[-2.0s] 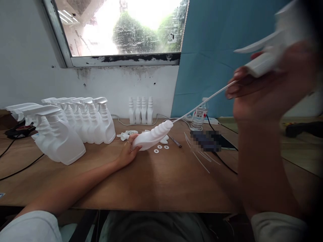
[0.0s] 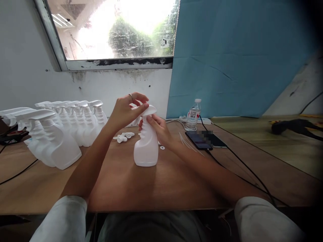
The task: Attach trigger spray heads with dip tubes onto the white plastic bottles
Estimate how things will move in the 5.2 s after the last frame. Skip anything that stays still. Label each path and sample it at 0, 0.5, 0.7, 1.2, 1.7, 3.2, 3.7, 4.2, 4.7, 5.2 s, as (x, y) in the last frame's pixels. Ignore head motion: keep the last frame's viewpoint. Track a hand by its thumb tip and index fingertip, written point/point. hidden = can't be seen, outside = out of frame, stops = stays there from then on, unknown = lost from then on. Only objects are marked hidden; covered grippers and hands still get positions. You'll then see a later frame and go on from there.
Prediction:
white plastic bottle: (146, 146) (146, 146) (146, 146) (145, 147) (145, 147) (148, 147) (143, 150) (83, 145) (79, 144) (79, 144)
white trigger spray head with dip tube: (148, 110) (149, 111) (148, 110) (148, 111) (148, 112) (148, 113) (138, 116) (64, 115) (62, 114) (62, 114)
left hand: (150, 104)/(148, 102) (148, 106)/(146, 110) (147, 106)/(145, 111) (147, 107)/(143, 112) (146, 108)/(143, 113) (141, 137)/(141, 129) (137, 159)/(133, 154) (80, 154)/(70, 157) (109, 148)/(106, 142) (125, 144)/(125, 138)
right hand: (149, 117)/(144, 119) (145, 123)/(146, 117) (146, 120)/(144, 117) (145, 120)/(144, 118) (144, 122)/(144, 119) (145, 123)/(141, 125) (138, 132)/(132, 125) (155, 140)/(153, 138) (165, 142)/(166, 147) (155, 153)/(150, 153)

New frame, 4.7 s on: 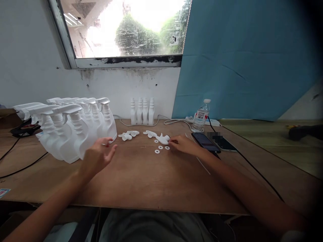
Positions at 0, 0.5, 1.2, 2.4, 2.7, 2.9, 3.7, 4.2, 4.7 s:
white trigger spray head: (126, 136) (130, 136) (145, 152) (150, 160) stops
small white ring gasket: (157, 151) (157, 153) (156, 152) (152, 155) hidden hidden hidden hidden hidden
thin translucent dip tube: hidden (193, 155) (193, 155) (193, 155) (193, 155) (193, 155) (193, 155) (193, 155) (187, 142)
left hand: (114, 146)/(111, 139) (129, 143)/(129, 137) (145, 158)/(149, 151) (151, 163)/(151, 159) (150, 163)/(153, 160) (151, 163)/(153, 160) (149, 163)/(149, 152) (151, 164)/(153, 153) (151, 164)/(153, 155)
right hand: (170, 143)/(170, 147) (159, 153)/(154, 152) (158, 154)/(157, 154) (156, 162)/(152, 159) (155, 162)/(152, 160) (156, 160)/(153, 161) (154, 166)/(148, 157) (191, 152)/(198, 153) (186, 142)/(190, 147)

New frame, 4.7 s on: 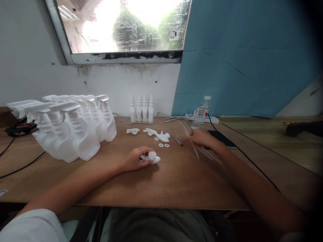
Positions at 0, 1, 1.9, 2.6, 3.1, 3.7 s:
white trigger spray head: (152, 158) (153, 158) (152, 158) (153, 158) (151, 157) (159, 144)
thin translucent dip tube: (191, 140) (172, 125) (172, 131) (156, 127) (152, 130) (163, 109)
left hand: (152, 162)/(154, 153) (152, 162)/(155, 152) (152, 162)/(155, 153) (153, 163)/(154, 153) (153, 159)/(153, 152) (143, 125)/(143, 127)
right hand: (187, 139)/(192, 144) (160, 145)/(161, 143) (158, 150)/(156, 151) (154, 148)/(155, 152) (155, 155)/(152, 151) (163, 150)/(156, 139)

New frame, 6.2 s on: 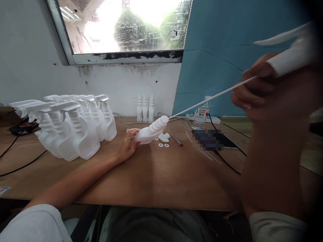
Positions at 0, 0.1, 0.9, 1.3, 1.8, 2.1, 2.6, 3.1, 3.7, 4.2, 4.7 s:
white trigger spray head: hidden (270, 46) (166, 100) (155, 105) (155, 103) (155, 103) (156, 103) stops
white plastic bottle: (151, 132) (153, 134) (154, 136) (152, 137) (153, 137) (152, 137) (152, 137) (153, 138) stops
left hand: (140, 141)/(141, 131) (141, 143)/(142, 133) (145, 149)/(144, 135) (145, 151)/(145, 134) (142, 103)/(144, 94) (153, 104)/(153, 100) (153, 102)/(155, 99) (154, 103)/(155, 100) stops

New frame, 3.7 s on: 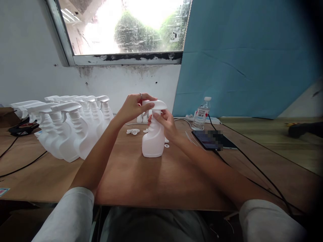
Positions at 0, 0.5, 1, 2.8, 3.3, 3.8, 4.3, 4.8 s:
white trigger spray head: (158, 106) (157, 106) (158, 106) (86, 107) stops
white plastic bottle: (153, 139) (153, 139) (153, 140) (99, 140) stops
three white plastic bottles: (144, 118) (144, 118) (144, 118) (144, 118) (144, 118) (145, 110) (146, 109) (149, 105)
right hand: (155, 113)/(154, 111) (155, 113)/(154, 112) (155, 113)/(154, 115) (85, 127)/(96, 118) (153, 116)/(155, 113) (148, 116)/(154, 108) (148, 116)/(152, 112) (152, 114)/(155, 109)

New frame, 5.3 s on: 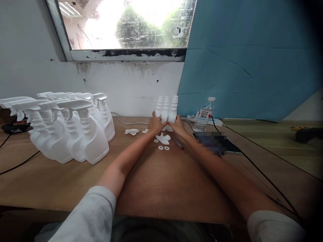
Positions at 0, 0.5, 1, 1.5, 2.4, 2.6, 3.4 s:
white trigger spray head: (132, 132) (132, 132) (134, 132) (140, 140) (154, 153) (156, 154) (155, 155)
left hand: (168, 122)/(161, 122) (163, 124)/(161, 122) (135, 134)/(134, 127) (139, 143)/(141, 139) (150, 152)/(152, 148) (152, 154)/(154, 150) (153, 158)/(157, 151)
right hand: (168, 122)/(173, 116) (169, 124)/(173, 117) (172, 135)/(170, 135) (162, 149)/(159, 147) (163, 144)/(162, 146) (163, 145)/(162, 145) (159, 156)/(158, 152)

